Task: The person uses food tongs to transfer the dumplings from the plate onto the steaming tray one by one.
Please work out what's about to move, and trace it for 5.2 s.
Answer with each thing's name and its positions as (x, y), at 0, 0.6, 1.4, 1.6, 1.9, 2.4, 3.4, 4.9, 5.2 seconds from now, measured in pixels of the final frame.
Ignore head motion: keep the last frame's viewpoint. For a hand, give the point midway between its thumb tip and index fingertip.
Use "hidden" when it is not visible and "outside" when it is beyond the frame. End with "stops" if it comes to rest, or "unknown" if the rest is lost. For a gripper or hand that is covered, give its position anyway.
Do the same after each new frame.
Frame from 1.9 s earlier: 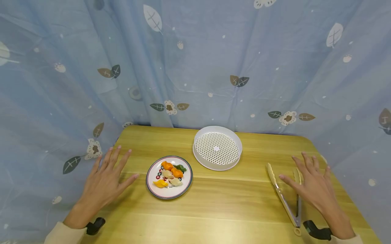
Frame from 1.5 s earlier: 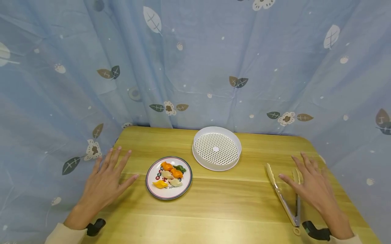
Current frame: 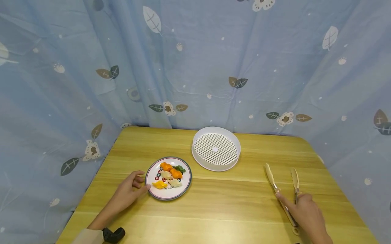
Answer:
metal tongs with cream tips: (286, 195) (287, 194) (285, 182) (281, 180) (276, 177) (264, 175) (233, 177) (204, 175) (202, 175)
right hand: (287, 200) (285, 203) (287, 186) (283, 181) (273, 184) (263, 181) (235, 180) (205, 179) (202, 179)

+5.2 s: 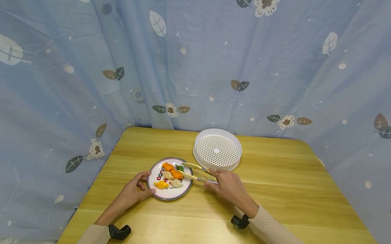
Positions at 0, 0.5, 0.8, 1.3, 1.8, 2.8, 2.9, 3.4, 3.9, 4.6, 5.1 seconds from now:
metal tongs with cream tips: (204, 175) (204, 175) (205, 173) (213, 169) (222, 162) (236, 151) (236, 151) (237, 148) (237, 148) (237, 147) (234, 150)
green dumpling: (180, 168) (180, 167) (182, 164) (188, 157) (198, 148) (216, 138) (217, 138) (221, 137) (222, 138) stops
right hand: (204, 179) (204, 178) (206, 177) (213, 171) (220, 164) (236, 155) (236, 154) (238, 151) (237, 152) (237, 151) (232, 153)

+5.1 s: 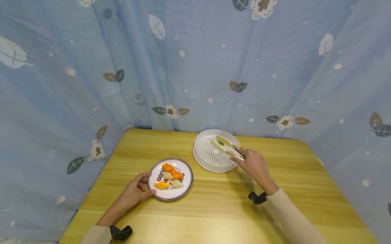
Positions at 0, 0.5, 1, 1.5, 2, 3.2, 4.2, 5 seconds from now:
metal tongs with cream tips: (233, 150) (228, 156) (222, 163) (214, 172) (210, 178) (202, 181) (209, 175) (225, 155)
orange dumpling: (177, 176) (177, 176) (177, 176) (177, 176) (177, 176) (175, 174) (180, 168) (200, 144)
right hand: (232, 153) (226, 158) (221, 166) (215, 175) (210, 183) (204, 186) (209, 178) (227, 159)

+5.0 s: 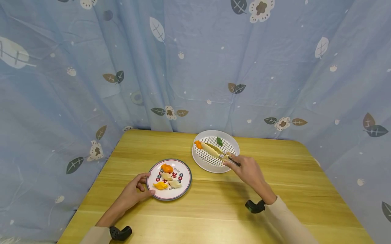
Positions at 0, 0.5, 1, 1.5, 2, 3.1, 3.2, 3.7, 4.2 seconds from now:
metal tongs with cream tips: (224, 156) (229, 152) (231, 149) (230, 150) (231, 150) (221, 162) (219, 164) (210, 178) (203, 188)
orange dumpling: (199, 144) (206, 140) (210, 140) stops
right hand: (225, 159) (230, 155) (230, 152) (230, 152) (230, 152) (221, 165) (219, 167) (210, 180) (204, 192)

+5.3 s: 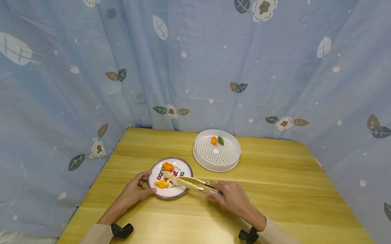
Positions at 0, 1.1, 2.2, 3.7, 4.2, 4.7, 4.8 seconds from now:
metal tongs with cream tips: (205, 187) (214, 171) (225, 155) (226, 150) (225, 151) (217, 155) (215, 157)
white dumpling: (176, 182) (186, 162) (202, 144) (207, 143) stops
right hand: (205, 190) (217, 175) (226, 158) (224, 153) (224, 153) (216, 158) (215, 159)

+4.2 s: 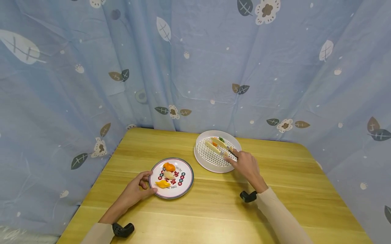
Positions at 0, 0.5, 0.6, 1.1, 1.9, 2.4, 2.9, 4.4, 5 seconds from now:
metal tongs with cream tips: (227, 152) (218, 156) (216, 157) (203, 164) (192, 173) (192, 173) (193, 172) (217, 157) (224, 154)
orange dumpling: (169, 167) (169, 167) (169, 167) (169, 167) (169, 167) (168, 166) (168, 163) (194, 147) (202, 143)
right hand: (225, 154) (218, 158) (216, 160) (205, 167) (193, 176) (192, 175) (193, 175) (218, 160) (224, 157)

